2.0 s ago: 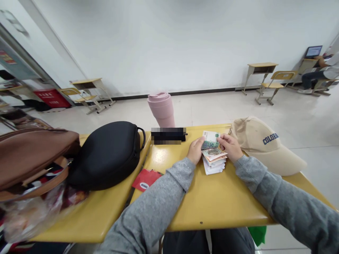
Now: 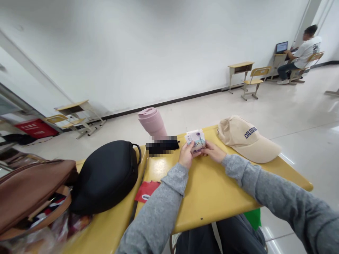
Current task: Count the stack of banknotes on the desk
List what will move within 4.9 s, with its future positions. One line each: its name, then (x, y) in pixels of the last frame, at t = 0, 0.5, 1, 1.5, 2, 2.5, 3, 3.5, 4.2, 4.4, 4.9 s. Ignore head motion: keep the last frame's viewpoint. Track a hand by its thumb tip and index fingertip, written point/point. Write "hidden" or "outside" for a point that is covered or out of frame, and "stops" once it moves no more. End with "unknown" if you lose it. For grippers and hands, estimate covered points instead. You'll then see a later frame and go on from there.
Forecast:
right hand: (202, 151)/(199, 147) (202, 155)/(196, 143) (198, 152)/(195, 143) (198, 148)/(197, 143) (199, 144)/(205, 147) (199, 145)/(204, 147) (200, 145)/(206, 148) (200, 144)/(204, 148) (201, 143)/(203, 148) (202, 143)/(204, 149) (202, 142)/(202, 146)

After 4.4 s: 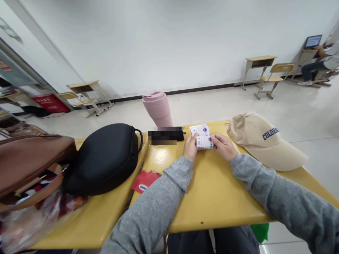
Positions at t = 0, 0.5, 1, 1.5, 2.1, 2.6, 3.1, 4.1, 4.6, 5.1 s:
left hand: (198, 132)/(200, 136) (199, 133)/(201, 136) (202, 135)/(202, 134) (204, 137)/(203, 134) (197, 132)/(200, 137) (198, 133)/(200, 137) (198, 133)/(200, 136) (201, 135)/(201, 134) (202, 136)/(201, 134) (197, 133)/(200, 135)
right hand: (211, 137)/(213, 145) (212, 137)/(211, 141) (213, 136)/(213, 145) (211, 137)/(214, 137) (211, 137)/(213, 143) (211, 137)/(211, 140) (212, 137)/(212, 142) stops

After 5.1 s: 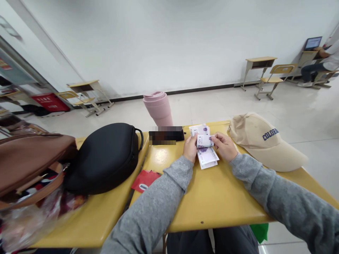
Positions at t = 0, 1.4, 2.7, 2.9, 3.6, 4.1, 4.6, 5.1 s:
left hand: (198, 133)/(201, 135) (199, 133)/(201, 136) (204, 137)/(203, 133) (205, 137)/(203, 134) (198, 132)/(200, 134) stops

